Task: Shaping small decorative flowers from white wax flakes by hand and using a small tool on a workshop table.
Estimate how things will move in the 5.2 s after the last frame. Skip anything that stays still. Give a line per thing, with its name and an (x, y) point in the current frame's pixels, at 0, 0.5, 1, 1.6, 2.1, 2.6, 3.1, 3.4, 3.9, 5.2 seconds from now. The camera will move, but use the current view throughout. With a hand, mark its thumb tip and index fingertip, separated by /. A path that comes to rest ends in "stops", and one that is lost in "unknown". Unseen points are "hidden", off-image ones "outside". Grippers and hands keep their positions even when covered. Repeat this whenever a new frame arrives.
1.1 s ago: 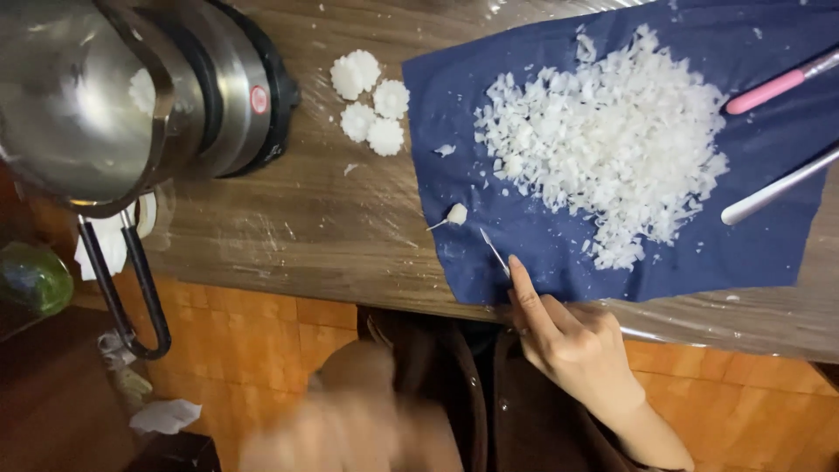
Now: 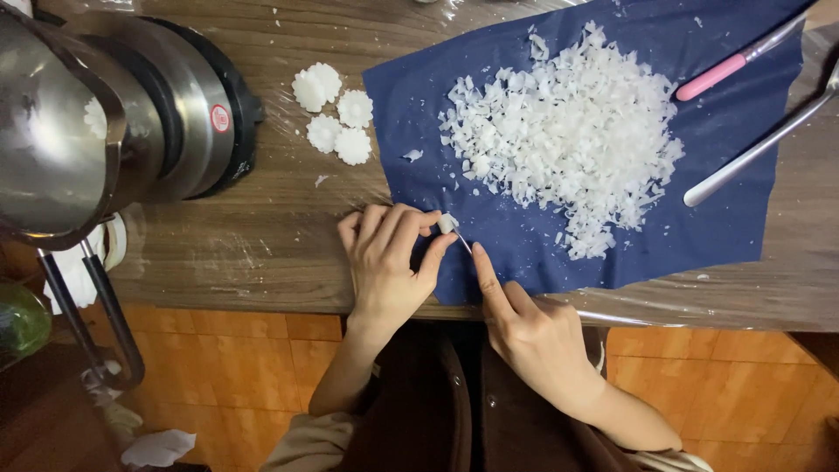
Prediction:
left hand: (455, 227)/(438, 224) (450, 228)/(435, 228) (453, 227)/(436, 235) (445, 229)/(437, 222) (443, 229)/(443, 209) (434, 223)/(437, 222) (438, 226)/(443, 229) stops
right hand: (499, 294)/(477, 251) (497, 302)/(476, 252) (503, 300)/(477, 250) (500, 302)/(482, 245) (492, 305)/(471, 253) (493, 306)/(467, 254) (496, 297)/(471, 251) (503, 300)/(471, 251) (500, 300)/(470, 252) (492, 293)/(471, 235)

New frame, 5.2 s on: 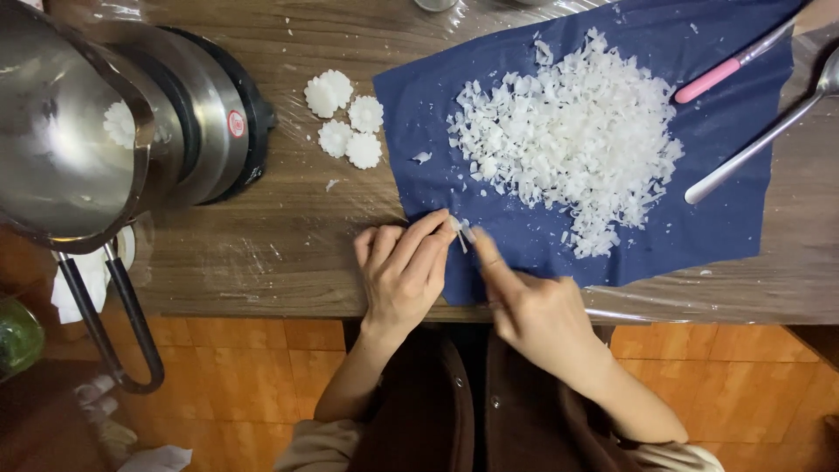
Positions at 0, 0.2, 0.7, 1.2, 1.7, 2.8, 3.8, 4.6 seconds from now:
small white wax lump with wick: (455, 224) (454, 227) (450, 224) (458, 223) (457, 226) (464, 247) (468, 245) (461, 228)
small thin-bladed craft knife: (476, 245) (488, 246) (476, 261) (486, 259) (487, 286) (490, 261) (493, 262) (480, 251)
left hand: (451, 227)/(451, 231) (451, 230)/(450, 230) (441, 222)/(450, 221) (453, 232)/(450, 209) (457, 232)/(450, 221) (449, 251)/(460, 241) (465, 245)/(462, 241) (471, 232)/(453, 223)
right hand: (501, 291)/(480, 235) (512, 288)/(489, 238) (504, 303)/(485, 258) (511, 302)/(492, 252) (508, 327)/(494, 274) (518, 308)/(497, 256) (524, 314)/(499, 260) (507, 296)/(487, 249)

